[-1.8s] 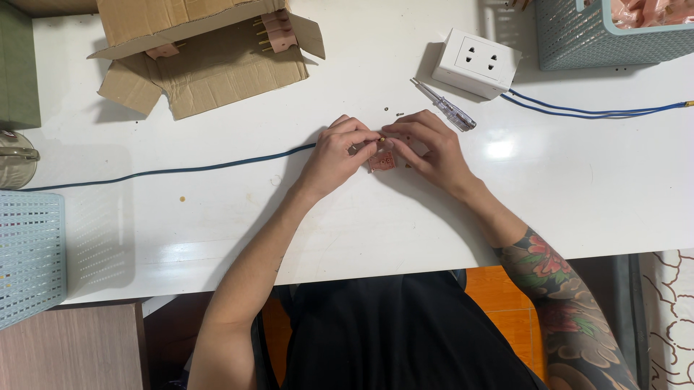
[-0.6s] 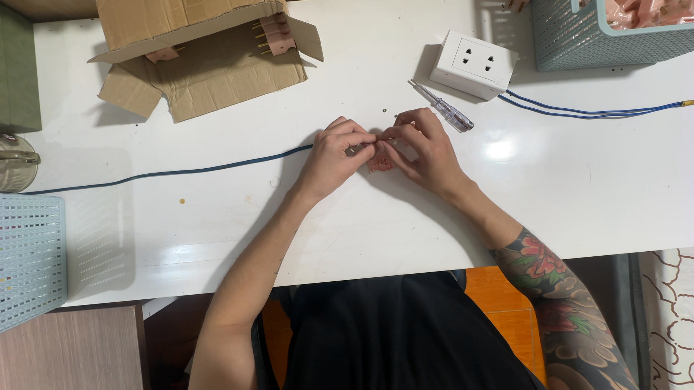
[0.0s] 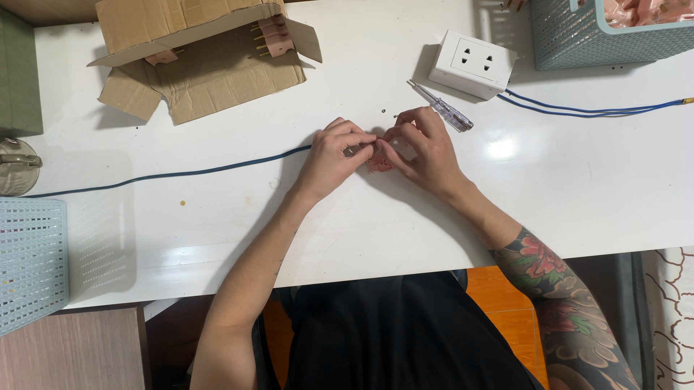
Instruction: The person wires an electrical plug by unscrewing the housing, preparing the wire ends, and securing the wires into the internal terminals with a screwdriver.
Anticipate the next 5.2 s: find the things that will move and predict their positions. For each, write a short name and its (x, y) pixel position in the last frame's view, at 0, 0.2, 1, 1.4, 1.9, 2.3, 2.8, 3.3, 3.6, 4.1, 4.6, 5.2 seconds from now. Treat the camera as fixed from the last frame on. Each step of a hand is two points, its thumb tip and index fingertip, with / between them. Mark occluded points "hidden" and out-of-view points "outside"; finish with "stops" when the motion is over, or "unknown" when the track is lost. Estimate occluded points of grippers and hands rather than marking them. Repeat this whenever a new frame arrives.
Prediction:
clear-handled tester screwdriver: (442, 107) (442, 107) (451, 101) (451, 95) (406, 115) (404, 118) (395, 131) (397, 122) (396, 122) (393, 124) (389, 128) (390, 130)
right hand: (381, 141)/(386, 136) (381, 142)/(386, 138) (459, 113)/(470, 105) (459, 91)/(464, 78) (414, 117)/(408, 97) (407, 121)/(400, 101) (398, 128)/(396, 109) (407, 120)/(398, 102) (405, 122)/(395, 104) (393, 129)/(388, 106) (397, 130)/(388, 113) (392, 133)/(392, 120)

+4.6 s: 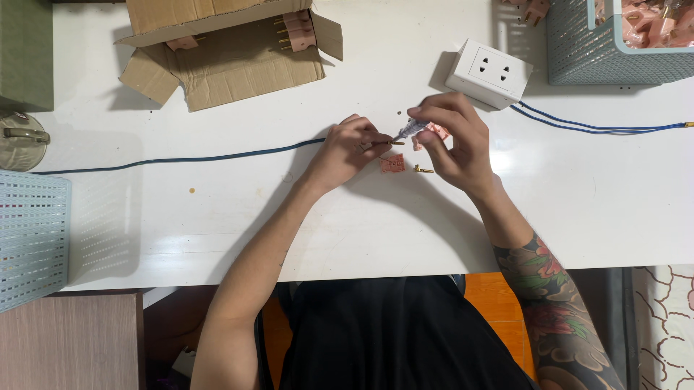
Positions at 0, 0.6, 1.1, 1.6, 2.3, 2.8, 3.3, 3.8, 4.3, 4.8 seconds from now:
clear-handled tester screwdriver: (414, 127) (414, 129) (415, 133) (439, 126) (485, 109) stops
brass plug pin: (397, 143) (398, 142) (399, 141) (400, 138) (402, 137) (402, 141) (403, 143) (408, 154) stops
dark blue power cable: (185, 159) (184, 159) (186, 159) (187, 159) (188, 159) (192, 157) (197, 159) (198, 162) stops
left hand: (390, 148)/(394, 142) (388, 145)/(393, 141) (388, 145)/(392, 141) (391, 143)/(394, 138) (394, 144)/(398, 135) (394, 148)/(398, 141) (397, 149)/(401, 141) (400, 179)/(405, 145) (394, 175)/(404, 150) (394, 172)/(400, 162)
right hand: (421, 129)/(414, 113) (415, 133)/(417, 119) (420, 137)/(406, 121) (438, 131)/(468, 115) (456, 128)/(460, 119) (404, 145)/(406, 142) (407, 146)/(410, 142) (416, 155)/(418, 150) stops

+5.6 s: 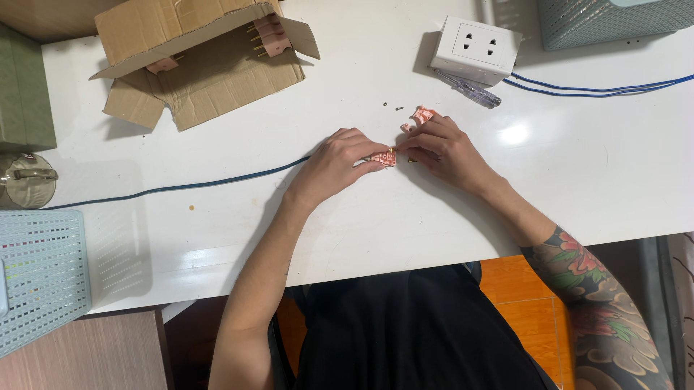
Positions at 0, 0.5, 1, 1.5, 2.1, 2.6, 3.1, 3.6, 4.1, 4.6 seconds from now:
left hand: (383, 169)/(389, 152) (384, 168)/(388, 151) (386, 151)/(386, 146) (385, 150)/(387, 146) (382, 151)/(386, 150) (387, 156)/(390, 147) (384, 155)/(387, 153) (385, 167)/(389, 149) stops
right hand: (403, 150)/(400, 146) (403, 152)/(400, 147) (405, 151)/(402, 146) (405, 149)/(401, 144) (404, 148)/(402, 144) (400, 148)/(399, 144) (396, 148)/(397, 144) (401, 152)/(397, 149) (495, 119)/(491, 106) (496, 164)/(485, 156)

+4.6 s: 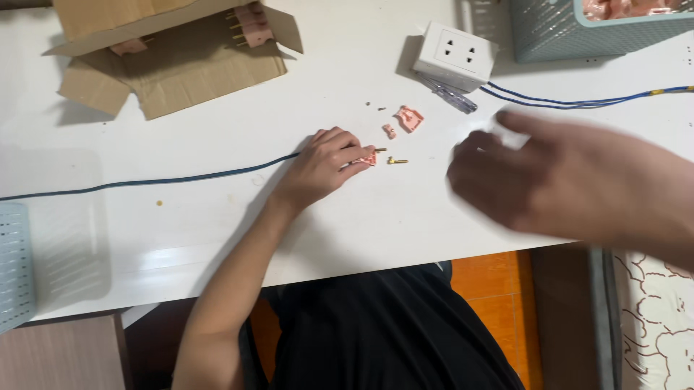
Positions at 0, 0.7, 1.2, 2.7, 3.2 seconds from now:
clear-handled tester screwdriver: (449, 94) (447, 94) (409, 138) (367, 139) (366, 140)
dark blue power cable: (152, 181) (166, 179) (172, 178) (166, 180) (165, 180)
right hand: (483, 162)/(472, 154) (455, 105)/(462, 95) (414, 140)/(413, 126) (377, 133)/(360, 122) (372, 136)/(364, 126)

